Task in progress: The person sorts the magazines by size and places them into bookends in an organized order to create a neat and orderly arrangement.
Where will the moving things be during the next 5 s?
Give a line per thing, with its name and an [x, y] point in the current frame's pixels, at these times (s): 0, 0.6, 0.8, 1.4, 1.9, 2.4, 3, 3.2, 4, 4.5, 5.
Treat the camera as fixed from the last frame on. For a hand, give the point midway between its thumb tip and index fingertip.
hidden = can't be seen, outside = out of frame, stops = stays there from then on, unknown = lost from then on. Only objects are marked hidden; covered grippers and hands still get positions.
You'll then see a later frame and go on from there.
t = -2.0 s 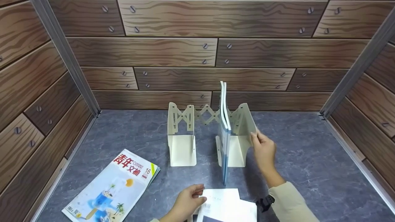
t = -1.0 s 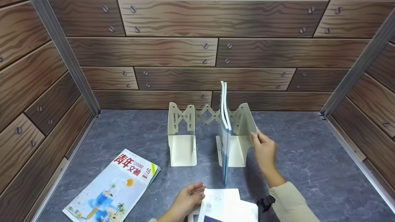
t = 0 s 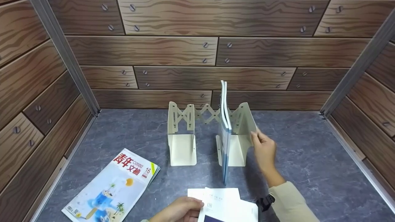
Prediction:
white magazine with dark cover picture: [227, 212] [227, 212] [228, 213] [229, 213] [220, 205] [211, 198] [217, 192] [217, 196] [215, 198] [196, 191] [188, 173]
left hand: [213, 205] [213, 215] [213, 220] outside [205, 209] [196, 195] [199, 196] [198, 199] [197, 202] [182, 200] [179, 184]

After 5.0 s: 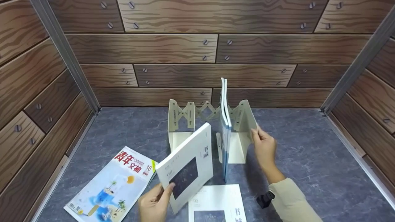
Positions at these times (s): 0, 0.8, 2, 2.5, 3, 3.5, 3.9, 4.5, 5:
white magazine with dark cover picture: [188, 170] [194, 149] [197, 129] stops
left hand: [179, 181] [192, 161] [199, 143] [200, 140] [202, 139] [202, 139] [201, 141] [203, 165] [199, 179]

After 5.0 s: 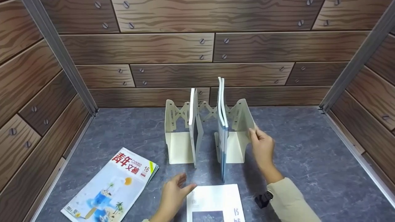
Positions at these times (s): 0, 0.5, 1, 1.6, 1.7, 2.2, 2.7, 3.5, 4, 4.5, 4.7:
white magazine with dark cover picture: [215, 208] [215, 208] [215, 208] [215, 208] [215, 208] [216, 208] [217, 209] [220, 209] [222, 209] [223, 205] [221, 202]
left hand: [198, 180] [197, 184] [195, 186] [193, 186] [192, 185] [193, 185] [199, 193] [205, 210] [207, 210] [207, 203] [206, 196]

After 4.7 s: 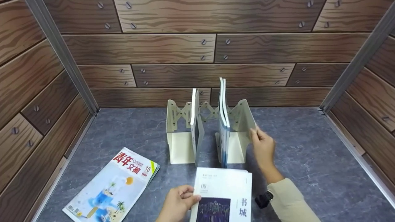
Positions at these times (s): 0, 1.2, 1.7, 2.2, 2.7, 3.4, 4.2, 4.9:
white magazine with dark cover picture: [222, 201] [209, 188] [195, 179] [186, 170] [191, 156] [197, 137] [203, 134] [199, 135]
left hand: [207, 196] [191, 182] [178, 177] [171, 169] [180, 162] [194, 149] [202, 153] [201, 158]

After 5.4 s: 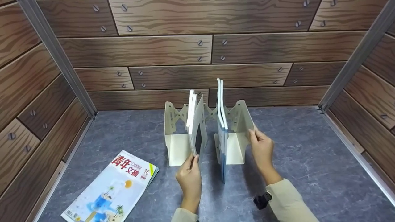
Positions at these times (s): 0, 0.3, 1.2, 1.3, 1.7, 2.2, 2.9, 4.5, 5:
stack of colorful magazines with red title: [112, 191] [112, 191] [112, 191] [112, 191] [112, 191] [112, 191] [112, 191] [121, 193] [136, 201]
left hand: [201, 156] [200, 156] [199, 151] [197, 150] [199, 148] [194, 153] [144, 162] [107, 189] [119, 207]

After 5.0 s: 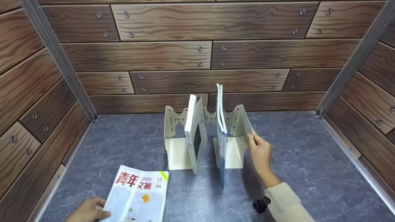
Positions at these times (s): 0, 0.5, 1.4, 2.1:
stack of colorful magazines with red title: [136, 204] [139, 196] [146, 179] [159, 151]

